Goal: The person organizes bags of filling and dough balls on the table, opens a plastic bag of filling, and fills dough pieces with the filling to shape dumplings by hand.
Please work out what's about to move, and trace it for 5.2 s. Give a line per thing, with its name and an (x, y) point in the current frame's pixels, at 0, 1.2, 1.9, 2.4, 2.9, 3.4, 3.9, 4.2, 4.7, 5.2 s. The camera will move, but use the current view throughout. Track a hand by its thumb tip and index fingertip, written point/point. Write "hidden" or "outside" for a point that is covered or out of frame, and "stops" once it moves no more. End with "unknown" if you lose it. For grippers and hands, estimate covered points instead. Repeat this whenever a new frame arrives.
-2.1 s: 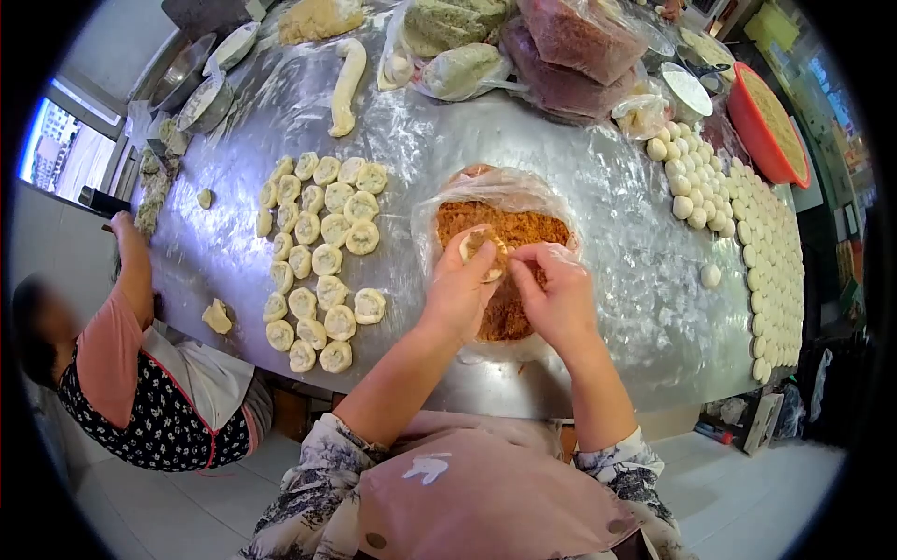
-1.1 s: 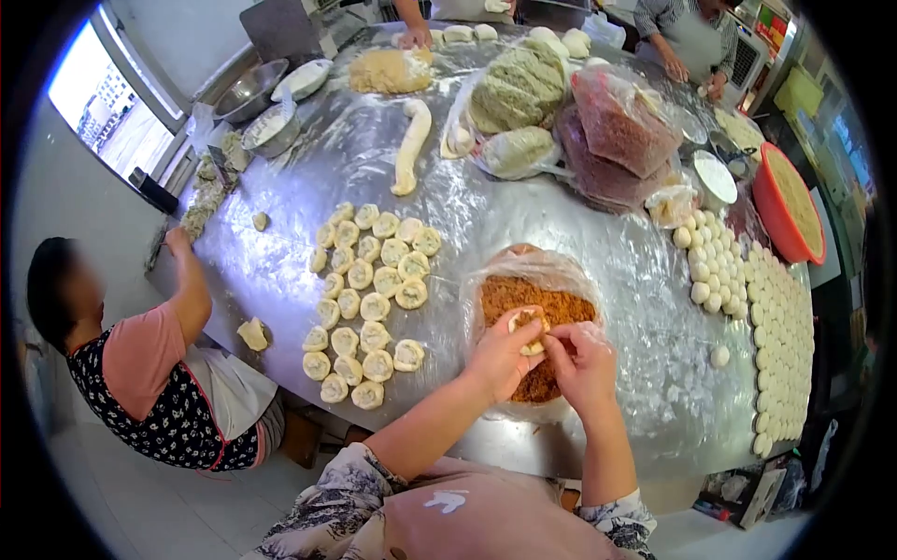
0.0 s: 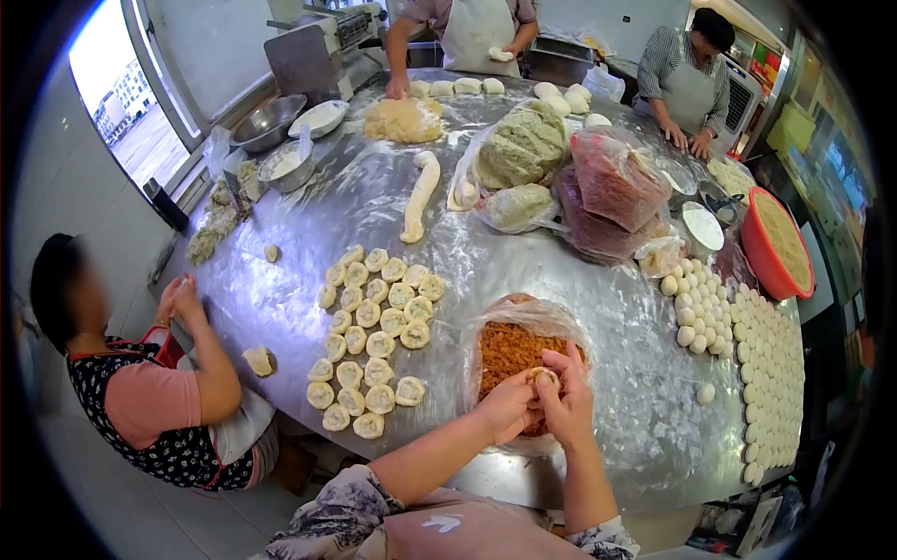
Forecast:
filled dough ball: (542, 384) (543, 378) hidden hidden hidden (515, 383) (515, 383) (518, 384) (525, 378) (532, 374)
left hand: (546, 385)/(558, 371) (538, 358)/(555, 345) (547, 373)/(559, 362) (545, 391)/(558, 356) (522, 366)/(550, 355) (491, 331)/(503, 365) (491, 345)/(528, 372) (502, 351)/(542, 365) (500, 344)/(544, 341) (532, 367)/(545, 369)
right hand: (544, 373)/(547, 361) (583, 367)/(560, 349) (552, 370)/(541, 361) (562, 376)/(528, 363) (526, 368)/(551, 337) (544, 378)/(549, 345) (529, 382)/(516, 378) (525, 383)/(518, 373) (548, 373)/(527, 376) (551, 375)/(518, 384)

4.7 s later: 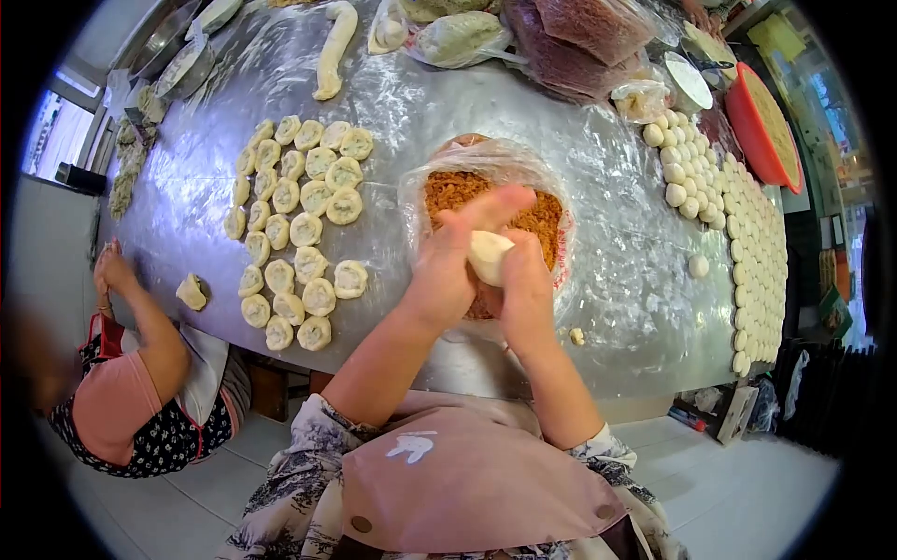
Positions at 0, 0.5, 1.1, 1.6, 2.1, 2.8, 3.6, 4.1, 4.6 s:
filled dough ball: (489, 256) (484, 250) (498, 268) (693, 295) (696, 284) stops
filled dough piece: (343, 206) (343, 206) (343, 206) (343, 206) (343, 206) (343, 206) (346, 205) (366, 212) (440, 259)
left hand: (445, 204)/(510, 193) (497, 234)/(516, 233) (455, 213)/(515, 223) (514, 234)/(532, 234) (524, 256)/(542, 260) (467, 268)/(484, 261) (338, 209)/(324, 191) (373, 224)/(355, 205) (447, 237)/(471, 230)
right hand: (522, 240)/(492, 243) (527, 244)/(481, 256) (509, 260)/(499, 251) (692, 279)/(691, 285) (688, 276)/(701, 281) (690, 283)/(713, 282) (695, 284)/(704, 281) (503, 265)/(530, 212) (490, 268)/(506, 242)

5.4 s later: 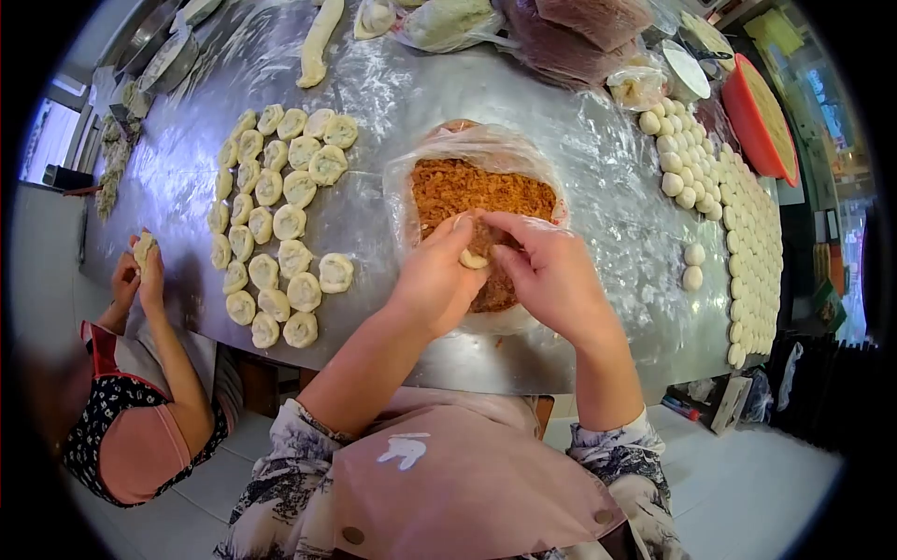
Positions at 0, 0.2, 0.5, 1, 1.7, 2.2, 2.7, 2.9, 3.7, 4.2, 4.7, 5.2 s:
filled dough piece: (475, 248) (474, 243) (479, 243) (468, 237) (475, 254) (483, 246) (490, 238) hidden hidden hidden (453, 249) (465, 261)
left hand: (464, 216)/(486, 201) (484, 226)/(504, 212) (479, 219)/(492, 209) (468, 220)/(480, 207) (485, 249)/(493, 223) (494, 239)/(519, 232) (465, 220)/(505, 204) (486, 242)/(504, 223) (487, 313)/(501, 195) (476, 235)/(515, 217) (403, 192)/(459, 231) (431, 213)/(486, 225)
right hand: (496, 253)/(492, 221) (496, 251)/(491, 215) (509, 247)/(506, 210) (525, 231)/(528, 196) (466, 292)/(481, 226) (485, 250)/(490, 229) (534, 231)/(521, 186) (485, 238)/(483, 220) (509, 227)/(481, 246) (510, 213)/(543, 169) (474, 256)/(469, 226) (507, 242)/(456, 249)

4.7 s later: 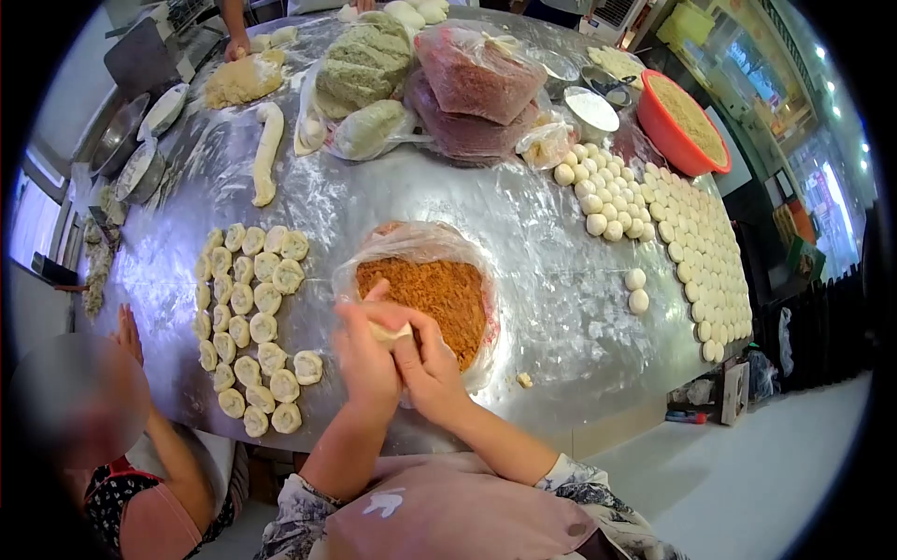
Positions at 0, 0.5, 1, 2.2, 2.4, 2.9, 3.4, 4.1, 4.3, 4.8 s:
filled dough piece: (391, 333) (402, 341) (406, 359) (641, 319) (641, 317) hidden hidden (670, 319) stops
smooth white dough ball: (635, 279) (635, 279) (635, 279) (635, 279) (635, 279) (636, 278) (663, 281) stops
left hand: (338, 298)/(388, 319) (358, 310)/(405, 311) (391, 328)/(417, 340) (418, 330)/(438, 318) (431, 336)/(448, 325) (421, 343)/(434, 333) (423, 340)/(440, 336) (325, 346)/(342, 329) (309, 356)/(323, 340) (278, 329)/(260, 311)
right hand: (401, 336)/(399, 313) (428, 320)/(394, 333) (424, 336)/(399, 337) (628, 317)/(645, 321) (627, 316)/(645, 311) (627, 282)/(652, 273) (657, 283)/(673, 280) (691, 329)/(684, 334) (664, 345)/(659, 351) (579, 308)/(576, 309)

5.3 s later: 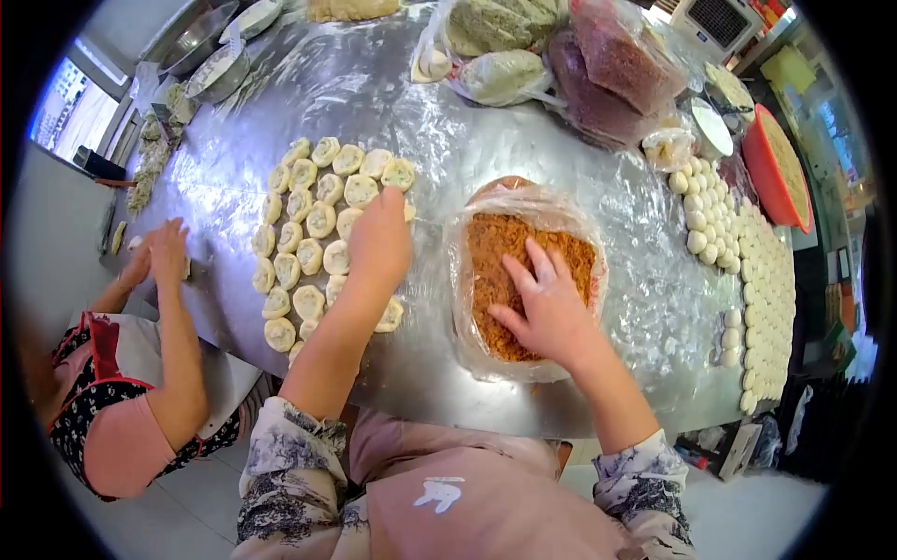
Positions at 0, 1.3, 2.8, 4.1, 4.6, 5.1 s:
filled dough piece: (401, 209) (522, 292) (543, 303) hidden hidden (540, 296)
left hand: (406, 223)/(395, 209) (520, 272)/(534, 266) (546, 285)/(562, 278) (544, 320)/(561, 259) (554, 286)/(573, 274) (481, 246)/(546, 246)
right hand: (496, 307)/(515, 256) (562, 281)/(574, 262) (524, 341)/(558, 268) (558, 283)/(530, 285) (584, 276)/(597, 231) (563, 306)/(549, 284)

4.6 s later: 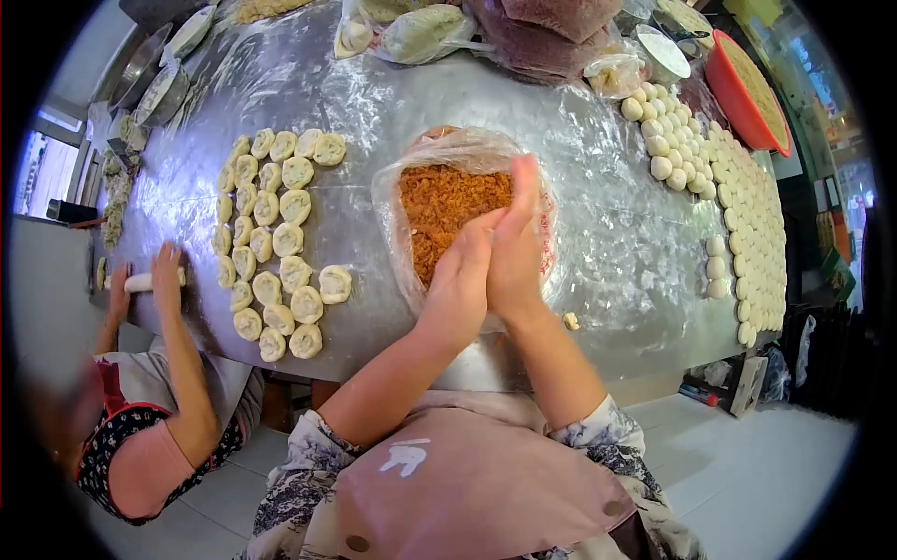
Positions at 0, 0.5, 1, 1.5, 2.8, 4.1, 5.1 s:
filled dough piece: hidden (459, 238) (465, 269) (666, 278) (715, 309) stops
filled dough piece: (335, 284) (335, 284) (335, 284) hidden hidden (403, 244) (460, 241)
left hand: (474, 225)/(503, 211) (379, 197)/(460, 185) (450, 233)/(489, 241) (379, 227)/(416, 193) (378, 271)/(393, 247) (402, 229)/(427, 215) (449, 211)/(477, 205)
right hand: (501, 209)/(519, 161) (483, 245)/(474, 225) (478, 249)/(453, 258) (680, 278)/(665, 274) (708, 307)/(740, 309) (486, 251)/(490, 240) (472, 240)/(467, 218)

